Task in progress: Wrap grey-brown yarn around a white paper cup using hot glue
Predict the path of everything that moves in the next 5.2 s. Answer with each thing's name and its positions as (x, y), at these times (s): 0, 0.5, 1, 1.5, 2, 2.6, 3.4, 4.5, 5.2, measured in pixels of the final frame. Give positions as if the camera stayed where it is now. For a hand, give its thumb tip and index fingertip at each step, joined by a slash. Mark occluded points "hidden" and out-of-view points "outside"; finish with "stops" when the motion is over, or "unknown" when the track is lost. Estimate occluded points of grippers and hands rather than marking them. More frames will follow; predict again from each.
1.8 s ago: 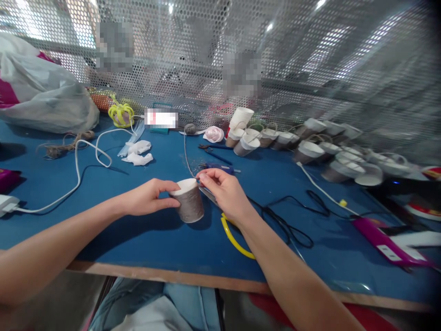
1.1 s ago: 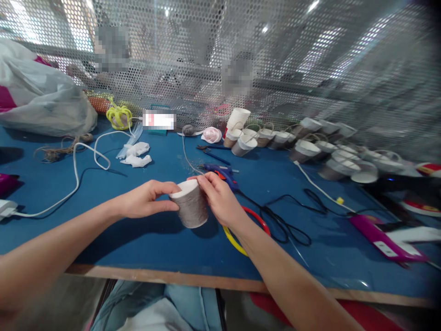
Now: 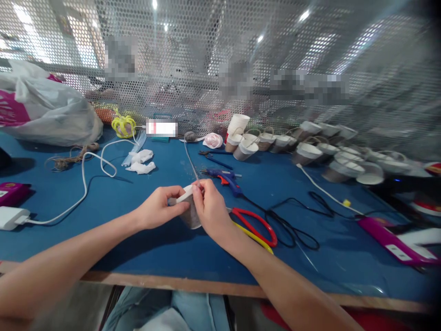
yarn-wrapped white paper cup: (189, 208) (188, 208) (187, 206) (186, 207) (188, 207) (190, 212) (188, 201) (183, 195) (184, 196)
blue hot glue gun: (226, 178) (226, 178) (226, 178) (226, 178) (226, 178) (224, 178) (222, 178) (218, 192) (213, 195)
grey-brown yarn strand: (190, 163) (191, 162) (190, 163) (189, 164) (190, 164) (188, 172) (188, 161) stops
left hand: (188, 204)/(184, 207) (186, 203)/(181, 206) (185, 203)/(182, 206) (185, 200)/(182, 204) (185, 201)/(181, 205) (189, 208)/(184, 213) (183, 195)/(176, 198) (180, 189)/(176, 194) (181, 190)/(175, 194)
right hand: (195, 186)/(195, 189) (195, 187)/(194, 190) (195, 187)/(195, 190) (195, 187)/(196, 192) (196, 186)/(195, 187) (188, 151)/(187, 147) (230, 187)/(231, 187) (211, 204)/(221, 218) (210, 202)/(207, 206)

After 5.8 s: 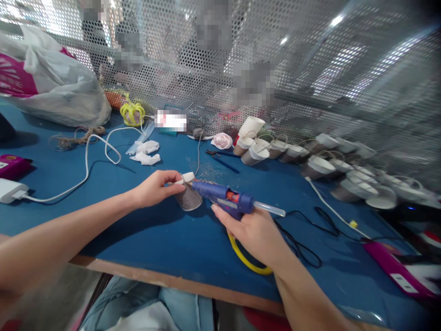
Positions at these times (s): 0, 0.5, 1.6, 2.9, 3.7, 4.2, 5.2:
blue hot glue gun: (225, 197) (230, 193) (233, 191) (234, 191) (231, 195) (226, 196) (234, 188)
right hand: (217, 206)/(214, 208) (219, 202)/(232, 221) (221, 200)/(233, 220) (222, 200)/(239, 225) (218, 204)/(232, 225) (214, 207)/(229, 229) (222, 197)/(236, 220)

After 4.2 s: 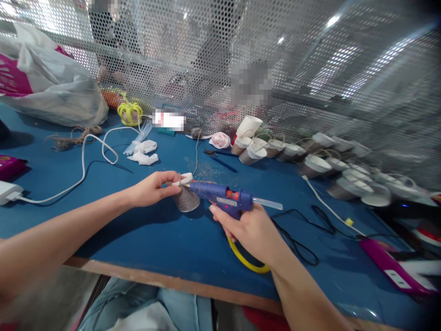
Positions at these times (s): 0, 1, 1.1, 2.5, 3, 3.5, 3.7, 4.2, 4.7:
yarn-wrapped white paper cup: (185, 194) (186, 195) (187, 195) (190, 204) (193, 203) (193, 204) (195, 206) (195, 210) (191, 205)
blue hot glue gun: (223, 196) (231, 188) (232, 187) (237, 186) stops
grey-brown yarn strand: (196, 156) (196, 156) (196, 156) (196, 155) (207, 162) (204, 161) stops
left hand: (182, 188)/(173, 191) (181, 189)/(172, 191) (181, 189)/(172, 191) (183, 206)/(183, 209) (188, 192)/(183, 197) (189, 194)/(184, 197) (189, 195)/(183, 200) (185, 198)/(183, 201) (180, 197)/(184, 194)
right hand: (211, 207)/(226, 229) (219, 197)/(234, 220) (219, 197)/(234, 220) (183, 180)/(187, 186) (217, 175)/(215, 177) (213, 179)/(211, 183) (212, 179)/(209, 183) (209, 182)/(210, 189) (203, 184)/(204, 188)

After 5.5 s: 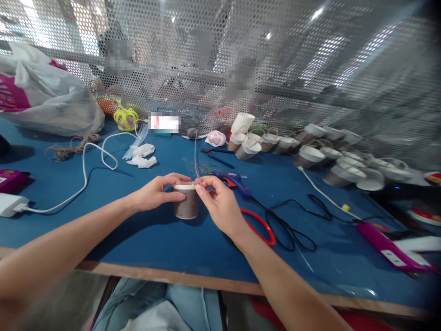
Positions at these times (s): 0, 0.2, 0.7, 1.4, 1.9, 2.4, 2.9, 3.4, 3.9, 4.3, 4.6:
yarn-wrapped white paper cup: (185, 201) (185, 202) (183, 205) (186, 208) (185, 205) (185, 195) stops
blue hot glue gun: (233, 182) (233, 182) (233, 182) (233, 182) (230, 179) (238, 167) (224, 188) (221, 191) (222, 190) (222, 190) (219, 192)
grey-brown yarn strand: (196, 160) (194, 160) (192, 159) (187, 159) (185, 155) stops
left hand: (185, 197)/(182, 195) (184, 199)/(181, 196) (188, 194)/(184, 196) (188, 198)/(183, 198) (188, 195)/(181, 197) (185, 187)/(176, 191) (184, 183)/(177, 187) stops
right hand: (197, 186)/(199, 191) (196, 186)/(198, 191) (193, 190)/(196, 195) (193, 180)/(184, 187) (230, 177)/(240, 177) (230, 180)/(232, 181) (215, 198)/(215, 204) (214, 201)/(217, 210) (216, 200)/(218, 209) (214, 199)/(217, 208) (212, 201)/(216, 212)

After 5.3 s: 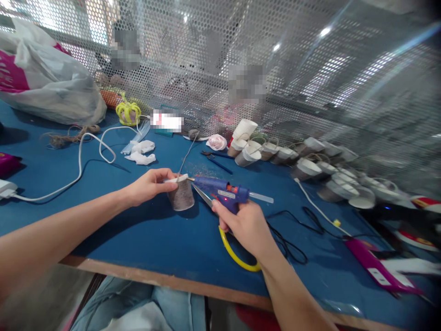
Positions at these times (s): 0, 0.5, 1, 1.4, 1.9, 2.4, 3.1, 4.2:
right hand: (214, 201)/(216, 212) (213, 201)/(216, 215) (212, 202)/(213, 213) (208, 205)/(214, 220) (214, 202)/(215, 213) (215, 200)/(218, 214) (215, 202)/(218, 214) (213, 205)/(216, 218)

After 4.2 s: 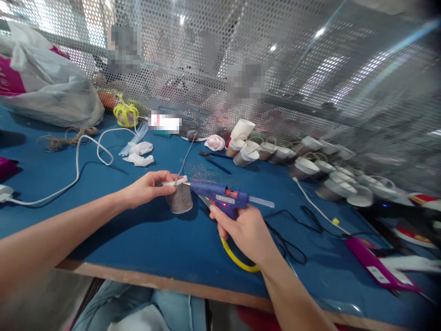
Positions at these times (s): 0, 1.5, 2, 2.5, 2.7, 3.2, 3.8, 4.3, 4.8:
blue hot glue gun: (221, 195) (222, 191) (232, 177) (233, 184) (233, 189) stops
grey-brown yarn strand: (186, 156) (186, 156) (186, 156) (186, 156) (187, 155) (188, 155) (186, 154) (194, 160) (195, 160)
left hand: (178, 188)/(169, 190) (177, 188)/(169, 191) (178, 191)/(169, 194) (178, 198)/(174, 197) (180, 199)/(173, 200) (181, 199)/(176, 199) (181, 199)/(175, 199) (179, 192)/(177, 194) (178, 193)/(179, 193)
right hand: (211, 206)/(214, 219) (213, 201)/(215, 213) (227, 182)/(228, 189) (211, 171)/(213, 177) (176, 174)/(180, 192) (177, 176)/(177, 193) (179, 179)/(178, 186) (197, 184)/(201, 192) (199, 186)/(203, 194)

